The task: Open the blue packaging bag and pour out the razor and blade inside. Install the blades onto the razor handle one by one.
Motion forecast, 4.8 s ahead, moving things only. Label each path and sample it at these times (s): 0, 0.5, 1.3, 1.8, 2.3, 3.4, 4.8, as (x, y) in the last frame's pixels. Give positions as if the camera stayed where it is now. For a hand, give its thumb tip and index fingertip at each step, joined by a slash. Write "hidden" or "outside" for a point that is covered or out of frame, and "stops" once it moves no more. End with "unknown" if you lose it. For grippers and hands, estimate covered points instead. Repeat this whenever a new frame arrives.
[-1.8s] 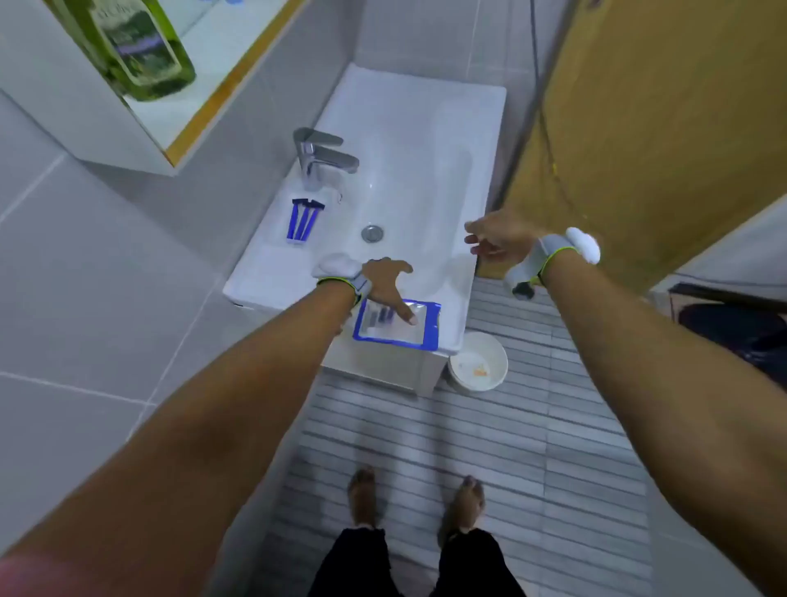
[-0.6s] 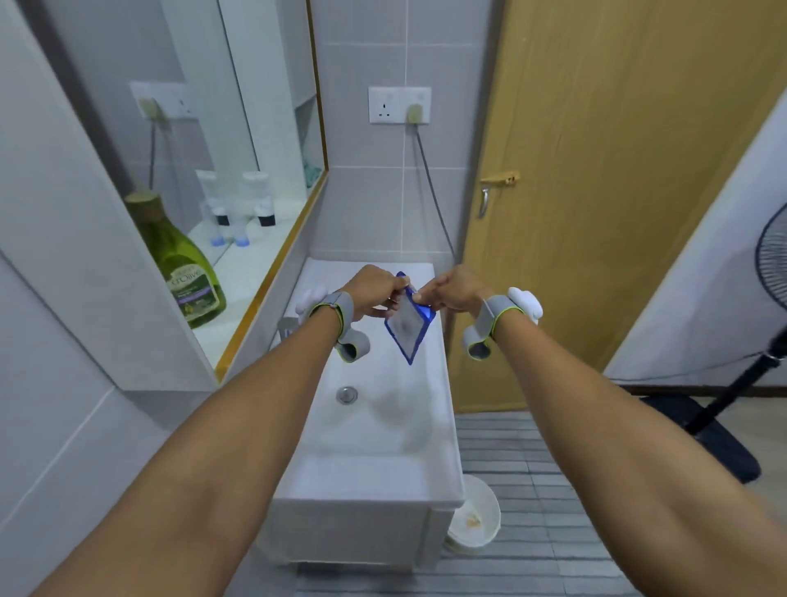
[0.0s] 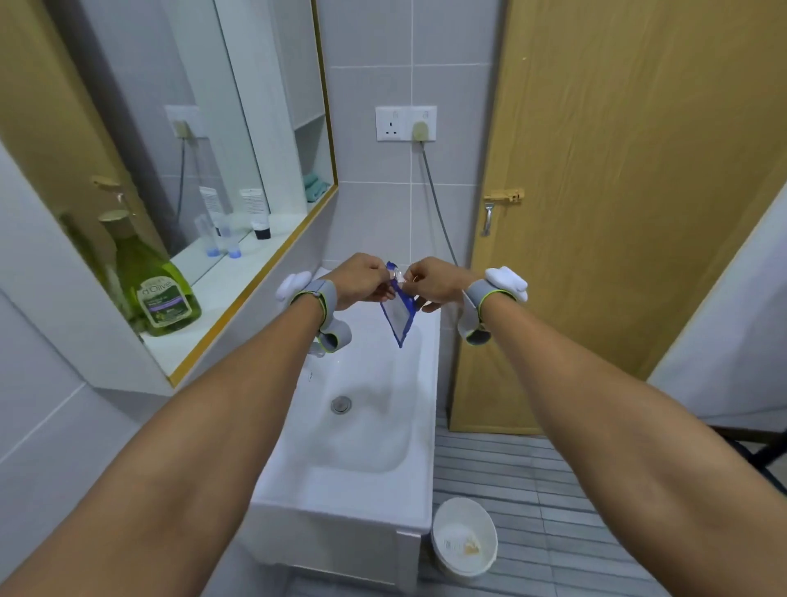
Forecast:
blue packaging bag: (398, 308) (412, 295) (380, 252) (387, 258) (385, 260) (352, 351) (249, 466)
left hand: (388, 275)/(391, 284) (395, 271)/(384, 286) (396, 295)/(361, 229) (375, 291)/(376, 238) (359, 276)/(385, 241) (344, 388)/(352, 330) (268, 471)/(270, 458)
right hand: (403, 284)/(405, 291) (406, 277)/(413, 282) (392, 240)/(391, 242) (408, 266)/(402, 265) (385, 279)/(382, 270) (400, 353)/(393, 351) (397, 444)/(376, 462)

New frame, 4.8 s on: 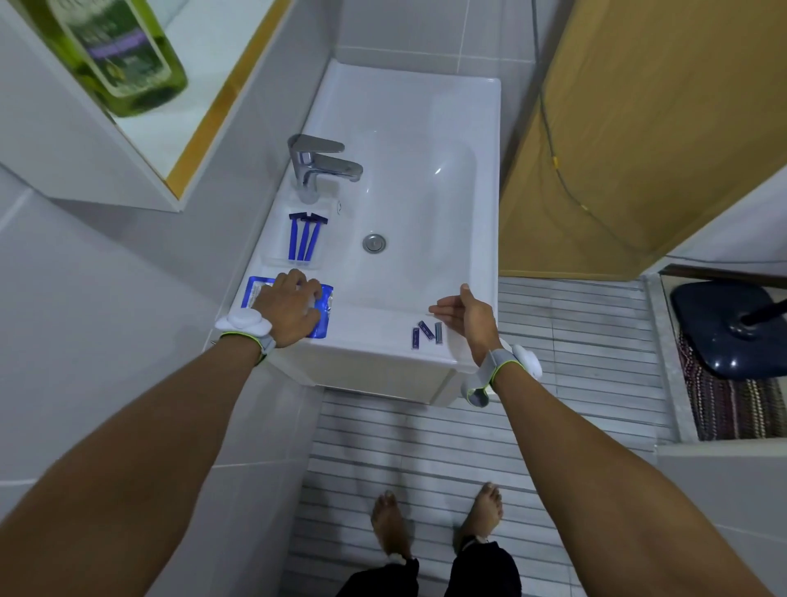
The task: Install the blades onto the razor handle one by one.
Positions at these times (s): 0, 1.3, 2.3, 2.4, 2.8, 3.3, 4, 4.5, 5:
blue packaging bag: (288, 308) (303, 312) stops
blue razor handle: (312, 239) (312, 197) (350, 194) (357, 188) (370, 178) (312, 199) (300, 219) (402, 227) (396, 236)
dark razor head: (318, 219) (315, 187) (366, 191) (373, 185) (385, 177) (353, 219) (284, 303) hidden hidden
left hand: (313, 313)/(312, 300) (311, 202)/(306, 211) (352, 191)/(358, 197) (357, 185)/(361, 194) (368, 180)/(375, 186) (295, 210)/(310, 215) (300, 217)/(301, 233) (402, 226)/(399, 240) (397, 235)/(394, 247)
right hand: (464, 287)/(438, 305) (353, 185)/(351, 196) (370, 191)/(360, 199) (377, 189)/(366, 195) (387, 182)/(377, 187) (361, 231)/(352, 236) (326, 273)/(329, 278) (428, 341)/(440, 318) (448, 332)/(444, 323)

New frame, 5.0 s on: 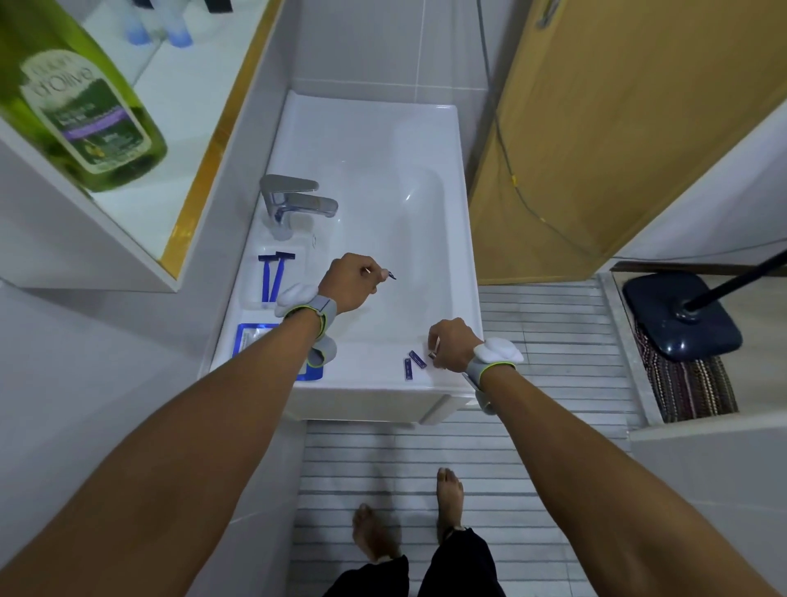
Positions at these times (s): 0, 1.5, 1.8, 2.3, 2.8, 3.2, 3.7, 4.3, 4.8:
blue razor handle: (381, 272) (416, 193) (420, 194) (417, 191) (404, 197) (348, 211) (284, 250) (288, 256) (290, 281)
razor blade cartridge: (435, 348) (416, 209) (418, 212) (417, 209) (407, 214) (352, 215) (293, 254) stops
left hand: (383, 271)/(379, 283) (415, 197)/(408, 202) (417, 203)/(411, 207) (413, 200)/(408, 203) (401, 206)/(397, 212) (337, 221)/(338, 222) (278, 262)/(280, 271) (279, 258)/(273, 269) (281, 255)/(271, 263)
right hand: (440, 360)/(435, 352) (426, 207)/(408, 203) (428, 208)/(410, 205) (426, 204)/(409, 202) (415, 213)/(400, 214) (377, 231)/(369, 240) (335, 248)/(332, 247) (320, 254)/(313, 258) (332, 253)/(323, 256)

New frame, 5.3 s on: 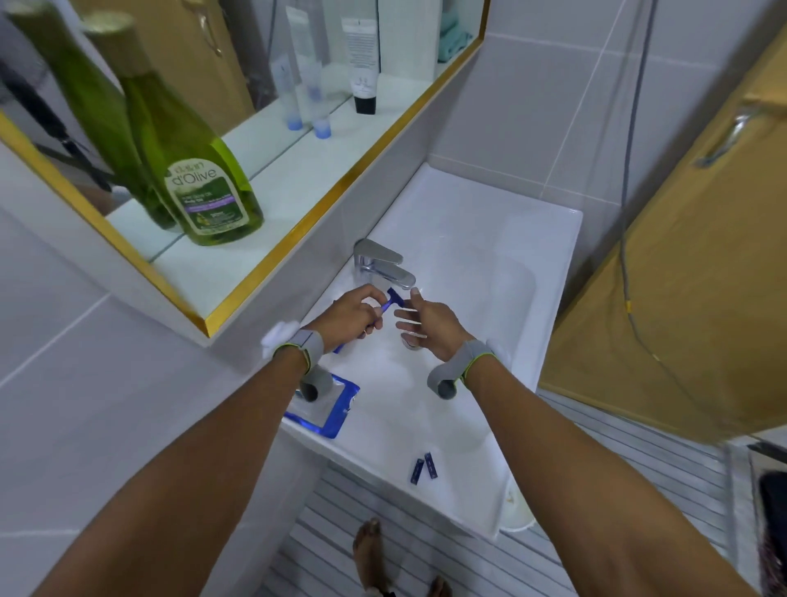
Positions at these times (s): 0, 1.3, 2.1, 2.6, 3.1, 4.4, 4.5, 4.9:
blue razor handle: (384, 306) (301, 360) (318, 369) (395, 391) (389, 396) (441, 313) (443, 305) (454, 319)
razor blade cartridge: (430, 465) (430, 465) (430, 463) (429, 462) hidden (469, 329) (469, 326) (473, 322)
dark razor head: (396, 297) (325, 354) hidden hidden hidden (296, 398) hidden hidden
left hand: (379, 310)/(386, 310) (298, 357)/(298, 371) (317, 366)/(316, 380) (390, 389)/(389, 404) (381, 391)/(383, 406) (459, 316)/(448, 337) (445, 311)/(438, 331) (455, 326)/(454, 318)
right hand: (411, 290)/(398, 306) (330, 351)/(325, 356) (366, 384)/(362, 386) (423, 494)/(425, 455) (450, 455)/(440, 446) (478, 321)/(465, 321) (479, 317)/(465, 316) (482, 314)/(468, 312)

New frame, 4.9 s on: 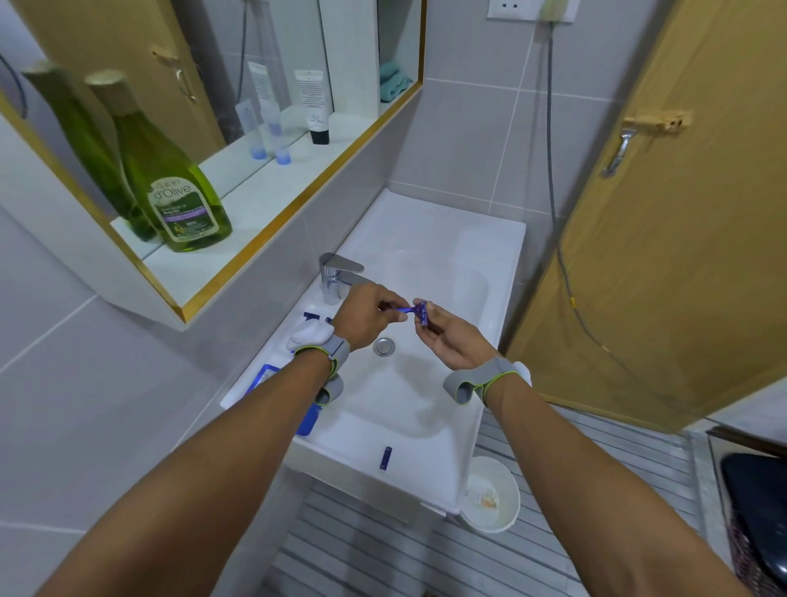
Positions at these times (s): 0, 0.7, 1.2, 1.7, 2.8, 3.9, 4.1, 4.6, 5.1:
blue razor handle: (405, 310) (412, 303) (413, 298) (411, 288) (409, 283) (411, 274) (411, 275) (408, 270) (405, 272)
razor blade cartridge: (423, 314) (431, 307) (430, 301) (425, 290) (423, 284) (425, 277) stops
left hand: (405, 315)/(404, 309) (413, 308)/(414, 302) (414, 302)/(415, 296) (408, 291)/(412, 286) (408, 285)/(412, 282) (410, 276)/(413, 273) stops
right hand: (429, 304)/(417, 304) (435, 297)/(424, 297) (434, 292)/(424, 292) (430, 282)/(419, 282) (428, 274)/(417, 277) (430, 271)/(420, 274) (430, 271)/(420, 274) (428, 266)/(419, 269) (425, 269)/(415, 270)

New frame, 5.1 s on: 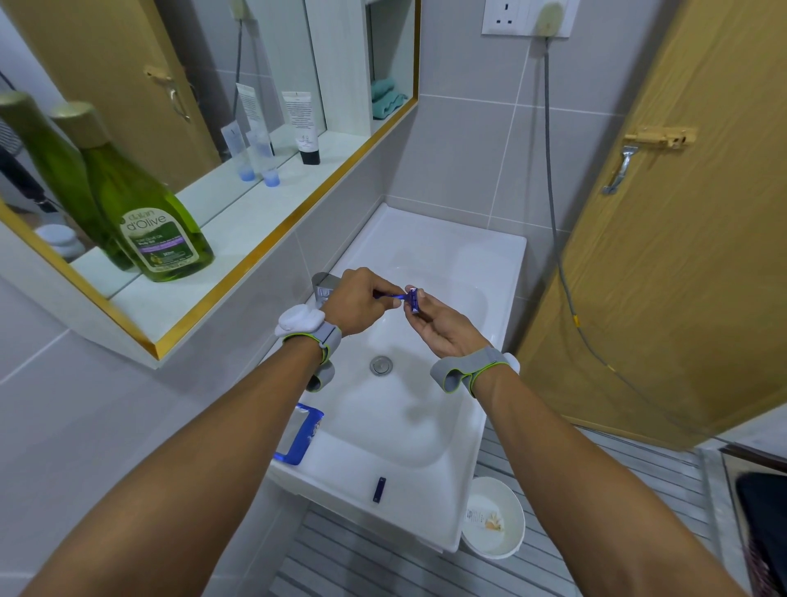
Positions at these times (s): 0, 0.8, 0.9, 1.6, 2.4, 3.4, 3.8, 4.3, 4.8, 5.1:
blue razor handle: (397, 297) (398, 300) (397, 305) (365, 326) (341, 294) (385, 290) (392, 288) (399, 294) (394, 300) (361, 298)
razor blade cartridge: (413, 300) (411, 307) (411, 309) (380, 329) (361, 297) (402, 297) (409, 296) (412, 301) (406, 305) (377, 298)
left hand: (397, 300)/(402, 295) (394, 304)/(402, 299) (394, 306)/(403, 302) (365, 328)/(368, 330) (348, 298)/(355, 291) (386, 292)/(394, 288) (395, 290)/(402, 286) (396, 295)/(406, 291) (388, 300)/(395, 304) (364, 302)/(368, 300)
right hand: (418, 293)/(408, 293) (416, 297)/(407, 298) (415, 300)/(406, 301) (384, 320)/(374, 323) (368, 293)/(359, 292) (408, 290)/(398, 290) (416, 289)/(404, 289) (417, 293)/(409, 294) (410, 296)/(403, 299) (393, 297)/(386, 309)

